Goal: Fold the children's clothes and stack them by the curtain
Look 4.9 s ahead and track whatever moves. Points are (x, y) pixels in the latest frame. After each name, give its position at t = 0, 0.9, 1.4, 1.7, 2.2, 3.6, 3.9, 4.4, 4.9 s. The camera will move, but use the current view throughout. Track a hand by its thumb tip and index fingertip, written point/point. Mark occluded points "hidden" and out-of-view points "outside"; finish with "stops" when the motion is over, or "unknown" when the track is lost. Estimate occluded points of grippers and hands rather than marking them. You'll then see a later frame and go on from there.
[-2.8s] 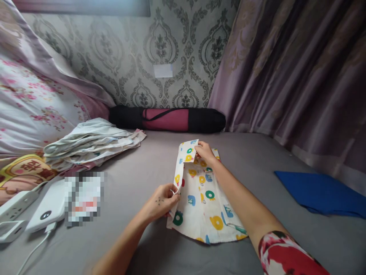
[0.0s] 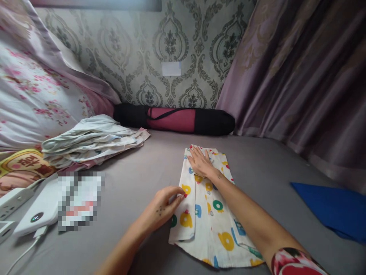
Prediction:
white children's shirt with colorful letters: (210, 202) (207, 198) (207, 197) (208, 195) (210, 202) (211, 200) (212, 199) (212, 201) (212, 191)
left hand: (183, 196)/(187, 196) (171, 184)/(174, 186) (168, 183)/(171, 184) (167, 183)/(171, 182) (192, 211)/(195, 200) (196, 228)/(194, 197) (197, 230)/(195, 204) (193, 257)/(198, 243) (189, 222)/(192, 226)
right hand: (188, 158)/(190, 151) (177, 177)/(181, 165) (168, 198)/(173, 181) (162, 221)/(166, 195) (198, 164)/(199, 155) (202, 179)/(200, 168) (216, 199)/(209, 182) (242, 257)/(237, 250) (253, 261)/(234, 251)

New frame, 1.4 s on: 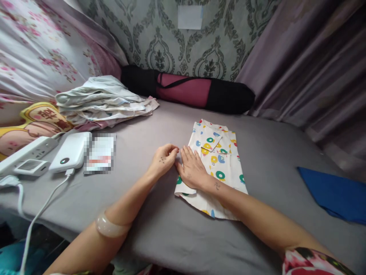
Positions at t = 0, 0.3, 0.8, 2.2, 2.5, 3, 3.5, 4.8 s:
white children's shirt with colorful letters: (213, 167) (214, 165) (215, 171) (216, 170) (217, 169) (217, 170) (219, 162) (218, 155)
left hand: (177, 150)/(179, 151) (176, 150)/(179, 150) (198, 175)/(201, 167) (200, 188)/(201, 165) (201, 190)/(200, 171) (195, 207)/(200, 198) (194, 183)/(196, 187) (190, 165)/(185, 167)
right hand: (176, 162)/(181, 150) (170, 178)/(174, 160) (207, 137)/(209, 130) (210, 151)/(209, 141) (221, 169)/(216, 155) (238, 213)/(234, 209) (247, 218)/(231, 209) (249, 178)/(247, 183)

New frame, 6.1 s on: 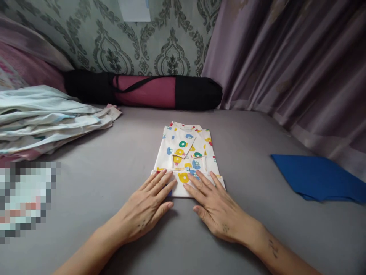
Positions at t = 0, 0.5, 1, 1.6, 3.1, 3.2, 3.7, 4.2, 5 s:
left hand: (171, 205)/(180, 182) (167, 199)/(177, 182) (163, 190)/(167, 171) (141, 169)/(148, 161) (154, 177)/(152, 178) (154, 177)/(153, 178) (166, 199)/(176, 180) (165, 195)/(174, 188) (150, 188)/(168, 178)
right hand: (193, 210)/(183, 186) (196, 207)/(185, 186) (205, 198)/(196, 177) (180, 194)/(165, 181) (216, 176)/(215, 172) (218, 176)/(215, 171) (199, 202)/(188, 181) (198, 201)/(190, 181) (231, 190)/(205, 176)

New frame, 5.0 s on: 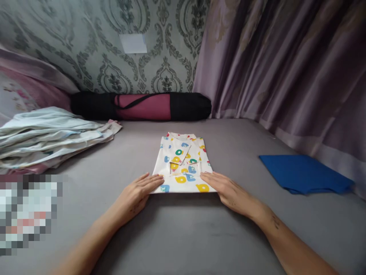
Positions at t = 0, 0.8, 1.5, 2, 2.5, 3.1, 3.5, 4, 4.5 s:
white children's shirt with colorful letters: (183, 164) (186, 189) (184, 177) stops
left hand: (150, 192)/(166, 182) (150, 190)/(156, 190) (160, 165)/(161, 164) (159, 164)/(152, 163) (156, 195)/(152, 181) (180, 172)/(180, 160) (181, 172)/(177, 160) (182, 174)/(172, 161) (179, 173)/(167, 160)
right hand: (223, 189)/(199, 178) (221, 191)/(214, 194) (208, 164)/(208, 165) (208, 166)/(212, 161) (219, 190)/(217, 177) (184, 175)/(181, 161) (184, 175)/(181, 162) (189, 173)/(191, 160) (195, 170)/(199, 158)

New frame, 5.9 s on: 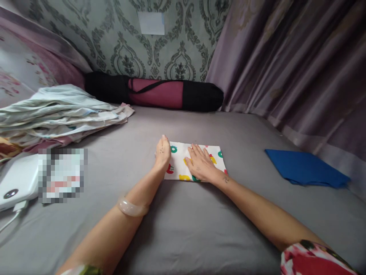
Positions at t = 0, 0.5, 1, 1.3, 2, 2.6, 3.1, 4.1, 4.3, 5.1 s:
white children's shirt with colorful letters: (193, 162) (193, 162) (193, 162) (193, 162) (193, 162) (193, 162) (195, 163) (209, 158) (214, 122) (196, 150)
right hand: (185, 157)/(187, 147) (176, 157)/(178, 146) (172, 156)/(171, 145) (192, 160)/(190, 148) (200, 160)/(201, 148) (208, 154)/(210, 148) (208, 150)/(208, 149) (237, 149)/(227, 144) (234, 130)/(228, 127) (222, 164)/(211, 162)

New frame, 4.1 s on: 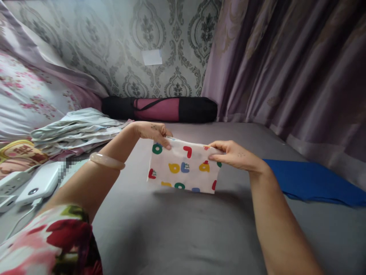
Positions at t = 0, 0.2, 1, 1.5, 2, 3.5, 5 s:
white children's shirt with colorful letters: (185, 166) (191, 132) (184, 159) stops
left hand: (169, 149)/(172, 149) (173, 126)/(173, 126) (166, 170)/(173, 168) (184, 152)/(183, 146) (183, 155)/(182, 148) (178, 151)/(176, 144) (164, 143)/(168, 149)
right hand: (210, 157)/(203, 152) (212, 139)/(207, 137) (209, 173)/(199, 172) (189, 155)/(188, 146) (185, 156)/(185, 148) (187, 152)/(189, 145) (189, 151)/(193, 145)

